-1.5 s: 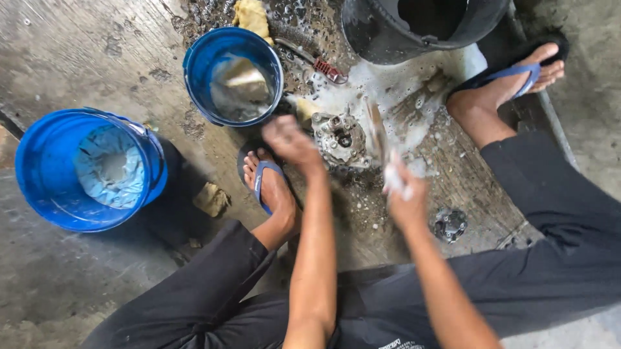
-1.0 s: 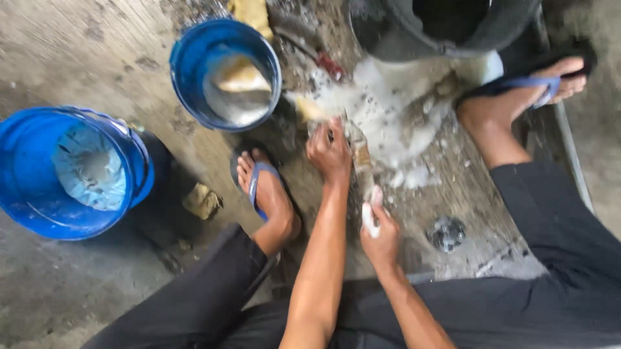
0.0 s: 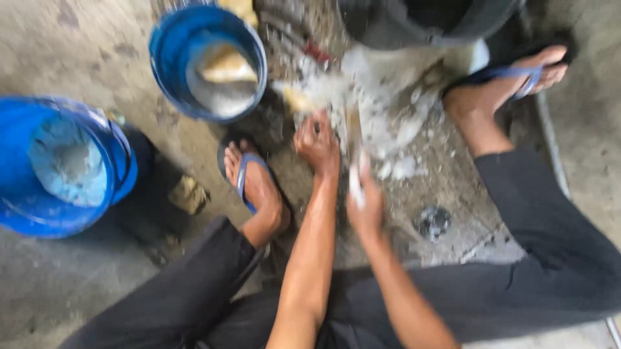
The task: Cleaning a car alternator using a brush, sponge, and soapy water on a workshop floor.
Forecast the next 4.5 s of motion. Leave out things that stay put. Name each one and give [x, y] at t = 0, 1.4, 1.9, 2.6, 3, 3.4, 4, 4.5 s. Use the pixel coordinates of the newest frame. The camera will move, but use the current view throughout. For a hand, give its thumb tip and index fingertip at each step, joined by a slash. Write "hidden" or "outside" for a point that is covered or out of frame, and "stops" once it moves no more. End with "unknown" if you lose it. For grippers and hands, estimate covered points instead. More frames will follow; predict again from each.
wooden-handled scrub brush: [354, 145] [351, 152] [371, 150] [338, 107] [337, 113] [350, 143] [345, 112] [358, 152]
soapy metal alternator housing: [327, 131] [324, 131] [330, 128] [317, 128] [311, 129] [315, 132] [315, 126] [319, 129]
right hand: [353, 186]/[356, 165] [353, 187]/[354, 168] [396, 171]/[374, 192] [342, 142]/[348, 128] [343, 153]/[345, 142] [356, 183]/[356, 166] [345, 164]/[349, 143] [362, 191]/[361, 181]

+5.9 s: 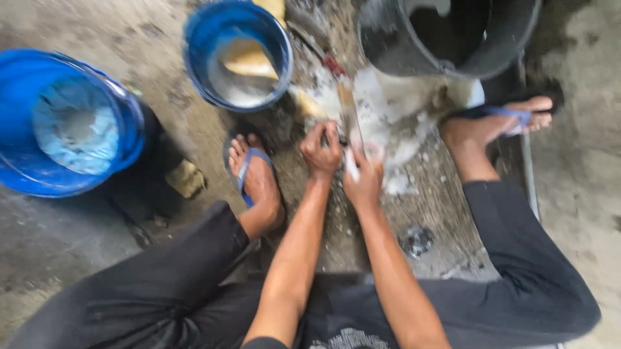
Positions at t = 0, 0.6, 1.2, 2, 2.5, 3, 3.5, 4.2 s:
wooden-handled scrub brush: [350, 121] [361, 176] [394, 178] [385, 156] [354, 160] [370, 138] [360, 165] [369, 160]
soapy metal alternator housing: [329, 138] [327, 134] [345, 144] [332, 143] [335, 139] [339, 147] stops
left hand: [331, 123]/[337, 125] [329, 119]/[332, 120] [324, 125]/[328, 118] [335, 155]/[331, 109] [333, 165]/[333, 112] [335, 166]/[334, 121] stops
right hand: [348, 161]/[351, 144] [359, 208]/[363, 194] [390, 208]/[396, 193] [384, 184]/[390, 168] [351, 174]/[359, 160] [362, 167]/[368, 151] [348, 195]/[363, 174] [372, 199]/[376, 174]

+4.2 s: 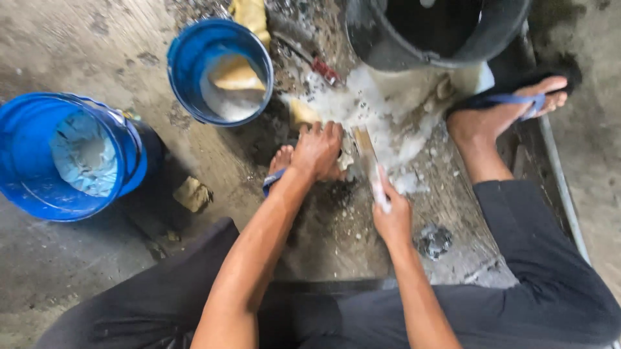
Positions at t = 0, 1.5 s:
wooden-handled scrub brush: [370, 163] [382, 158]

